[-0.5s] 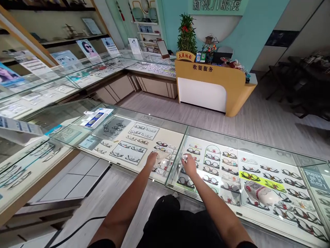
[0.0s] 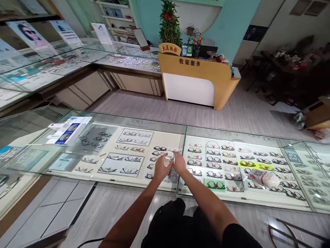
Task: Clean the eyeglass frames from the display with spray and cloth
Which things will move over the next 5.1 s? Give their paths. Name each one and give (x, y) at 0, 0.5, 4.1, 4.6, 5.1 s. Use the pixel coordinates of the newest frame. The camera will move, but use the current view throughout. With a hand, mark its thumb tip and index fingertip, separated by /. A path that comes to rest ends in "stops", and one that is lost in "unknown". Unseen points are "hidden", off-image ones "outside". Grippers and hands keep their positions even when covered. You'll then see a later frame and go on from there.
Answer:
small white spray bottle with blue label: (171, 156) (178, 168) hidden hidden hidden
translucent white plastic container: (270, 180) (270, 178) outside stops
left hand: (173, 162)/(168, 154) (184, 173)/(177, 162) unknown
right hand: (173, 161)/(172, 153) (263, 184)/(280, 183) outside outside outside

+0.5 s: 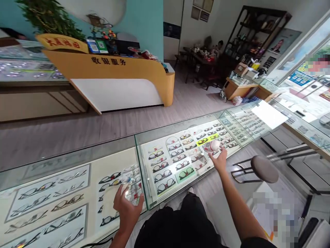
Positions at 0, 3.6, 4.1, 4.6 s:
translucent white plastic container: (213, 146) (253, 124) stops
round brown stool: (264, 169) (257, 157) (263, 155) (260, 158)
right hand: (209, 153)/(217, 147) (256, 162)/(257, 162) (264, 165)/(266, 163) (265, 171)/(265, 169)

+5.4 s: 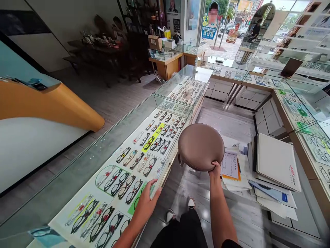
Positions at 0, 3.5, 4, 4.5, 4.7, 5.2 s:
round brown stool: (201, 146) outside stops

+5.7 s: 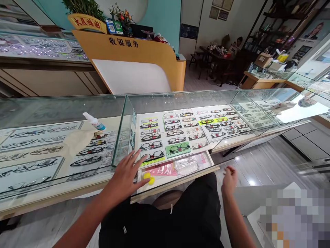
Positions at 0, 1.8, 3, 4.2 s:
black eyeglasses with red tag: (196, 136) (196, 136) (184, 151) (195, 127)
thin-rimmed eyeglasses with red tag: (199, 145) (198, 141) (191, 163) (198, 135)
left hand: (148, 177)/(147, 156) (150, 183)/(138, 163) (149, 184)/(139, 165) (149, 185)/(139, 166)
right hand: (224, 166)/(224, 167) (195, 140)/(195, 136) (196, 163)/(195, 161) (201, 134)/(201, 134)

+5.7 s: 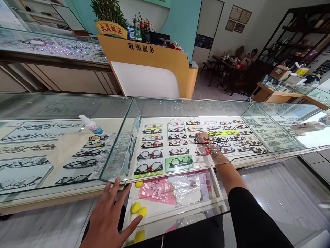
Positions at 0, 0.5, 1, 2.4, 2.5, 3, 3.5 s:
clear pale-framed eyeglasses: hidden hidden (189, 161) (202, 131) stops

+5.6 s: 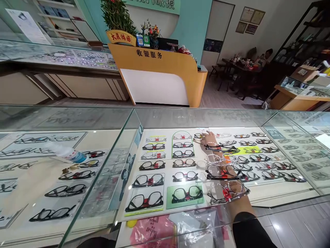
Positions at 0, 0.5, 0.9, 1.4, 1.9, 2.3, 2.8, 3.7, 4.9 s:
dark eyeglasses with yellow tag: hidden hidden hidden outside (221, 131) (217, 133) (217, 131) (219, 134) (219, 134)
dark round-rimmed eyeglasses: (186, 194) (186, 194) (186, 194) (186, 194) (186, 194) (186, 194) (186, 194) (186, 193) (186, 175)

